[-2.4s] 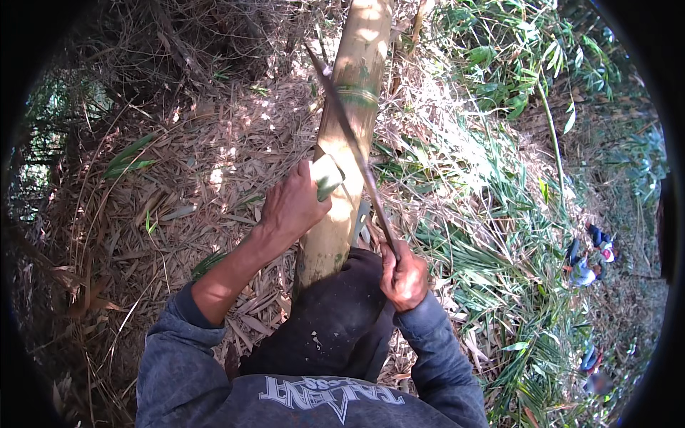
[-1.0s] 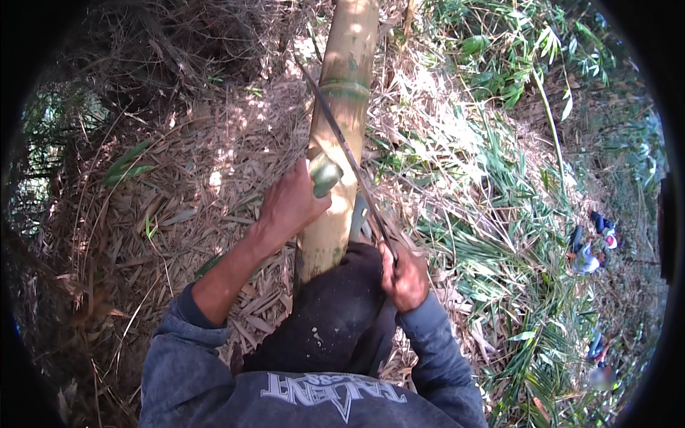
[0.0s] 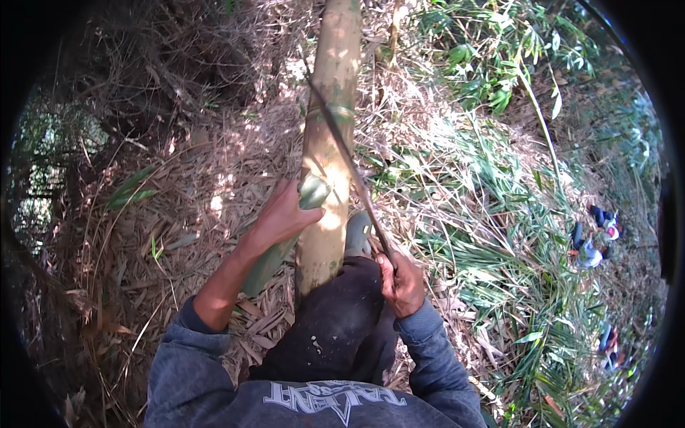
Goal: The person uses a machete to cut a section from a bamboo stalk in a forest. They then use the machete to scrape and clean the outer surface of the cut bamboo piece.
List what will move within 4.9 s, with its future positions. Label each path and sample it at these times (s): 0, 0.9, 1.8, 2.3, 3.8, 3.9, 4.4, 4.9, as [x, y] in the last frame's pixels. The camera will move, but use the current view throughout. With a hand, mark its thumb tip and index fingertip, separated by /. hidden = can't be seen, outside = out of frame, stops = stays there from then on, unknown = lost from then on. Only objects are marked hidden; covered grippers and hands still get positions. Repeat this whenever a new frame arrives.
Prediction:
long steel machete: [354, 173] [344, 163] [355, 171] [354, 173] [350, 164] [345, 200] [350, 174] [335, 183]
right hand: [379, 257]/[383, 246] [373, 262]/[380, 259] [378, 265]/[378, 259] [382, 267]/[385, 255] [375, 263]/[375, 257] [375, 262]/[379, 259] [378, 269]/[382, 257] [370, 260]/[373, 256]

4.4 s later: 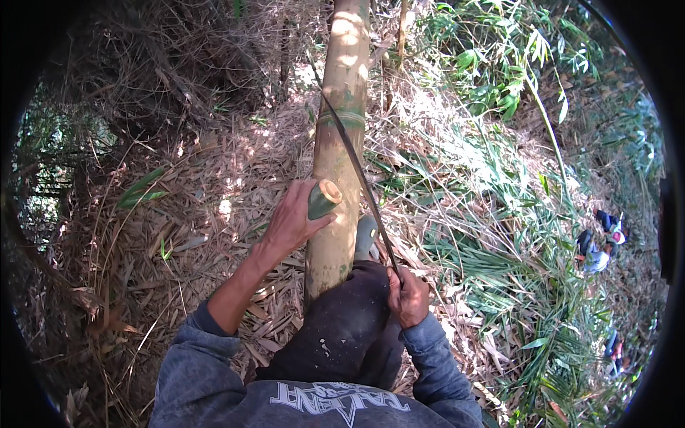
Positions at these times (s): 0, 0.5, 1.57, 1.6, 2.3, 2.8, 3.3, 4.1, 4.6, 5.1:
long steel machete: [362, 180] [347, 188] [350, 196] [352, 201] [356, 186] [350, 189] [348, 191] [343, 185] [354, 166] [349, 202]
right hand: [388, 273]/[392, 262] [380, 265]/[383, 260] [382, 266]/[384, 261] [383, 265]/[384, 259] [385, 268]/[389, 265] [381, 265]/[384, 260] [382, 265]/[382, 262] [377, 263]/[383, 263] [381, 267]/[384, 263] [386, 265]/[387, 262]

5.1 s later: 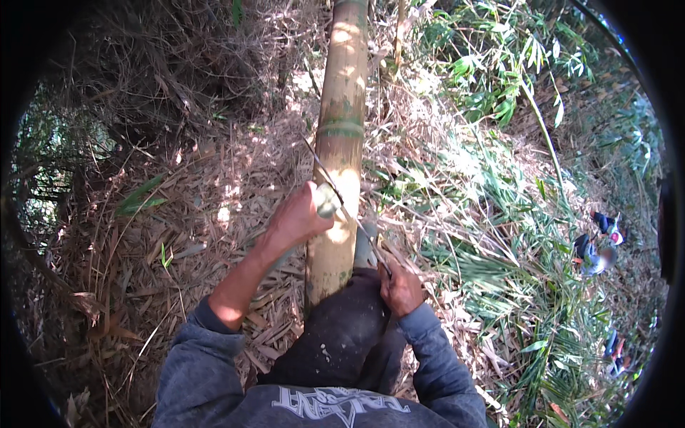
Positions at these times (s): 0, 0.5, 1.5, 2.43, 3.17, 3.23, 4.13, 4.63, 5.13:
long steel machete: [347, 211] [380, 221] [348, 184] [351, 211] [350, 215] [368, 213] [383, 209] [390, 208] [379, 206]
short green bamboo tube: [324, 202] [315, 201] [324, 205] [330, 207] [301, 210] [314, 202] [314, 206] [320, 225] [320, 207]
left hand: [330, 218]/[317, 189] [331, 216]/[309, 184] [334, 219]/[310, 196] [335, 222]/[314, 195] [328, 223]/[316, 188] [329, 223]/[317, 187] [333, 219]/[311, 187] [338, 243]/[314, 201] [328, 222]/[312, 193]
right hand: [383, 271]/[385, 268] [393, 292]/[394, 288] [376, 269]/[382, 270] [383, 273]/[388, 274] [384, 286]/[387, 279] [387, 289]/[390, 283] [386, 285]/[387, 274] [399, 291]/[400, 277] [396, 288]/[397, 275]

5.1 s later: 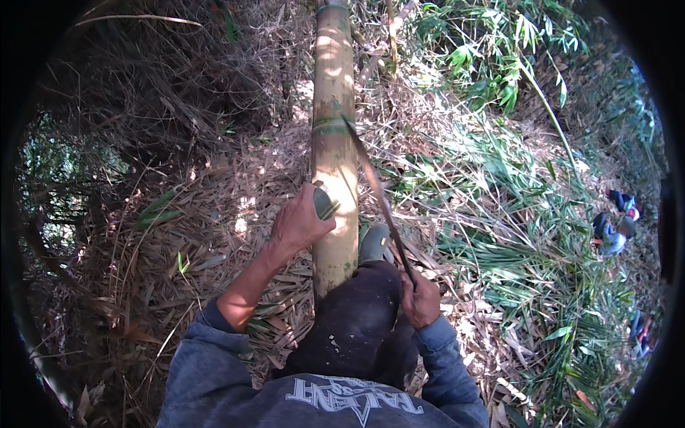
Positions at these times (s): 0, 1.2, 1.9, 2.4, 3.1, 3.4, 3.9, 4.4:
long steel machete: [380, 198] [357, 199] [350, 186] [350, 178] [349, 188] [348, 185] [348, 172] [354, 207]
right hand: [403, 278]/[403, 265] [386, 260]/[389, 260] [383, 256]/[387, 257] [384, 258]/[387, 257] [386, 259]/[390, 259] [383, 256]/[389, 257] stops

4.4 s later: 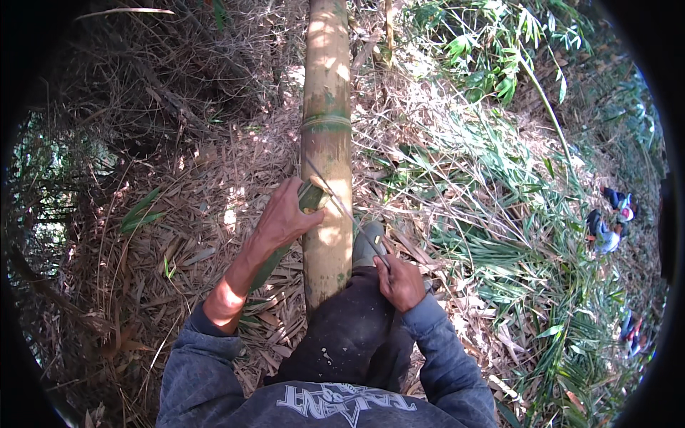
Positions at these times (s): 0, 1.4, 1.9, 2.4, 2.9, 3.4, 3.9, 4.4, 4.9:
long steel machete: [346, 211] [338, 190] [336, 198] [328, 183] [336, 187] [339, 178] [344, 202] [345, 188] [344, 188]

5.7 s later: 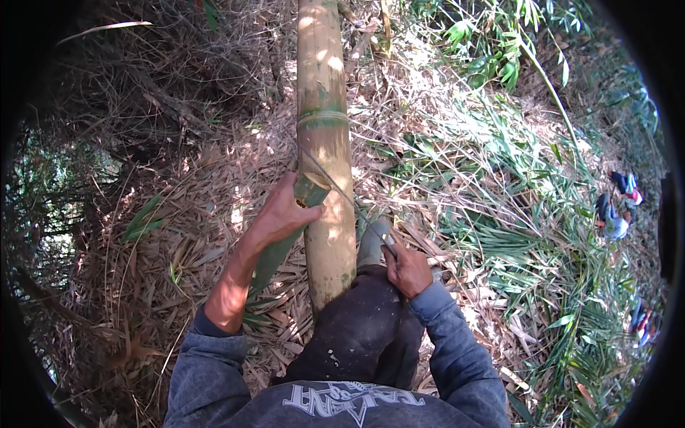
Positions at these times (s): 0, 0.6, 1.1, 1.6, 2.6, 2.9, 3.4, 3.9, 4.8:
long steel machete: [347, 198] [333, 183] [339, 200] [504, 177] outside [538, 332] outside [530, 354] [393, 410]
short green bamboo tube: [306, 195] [304, 199] [307, 198] [322, 272] outside outside [428, 427] outside outside
left hand: [322, 207]/[306, 180] [315, 211]/[302, 185] [318, 214]/[304, 185] [352, 313]/[337, 233] outside outside outside outside outside
right hand: [387, 255]/[389, 251] [379, 257]/[383, 253] [384, 256]/[387, 249] [489, 299]/[494, 299] outside [510, 377]/[517, 371] outside [487, 409]/[479, 399] outside/[456, 423]

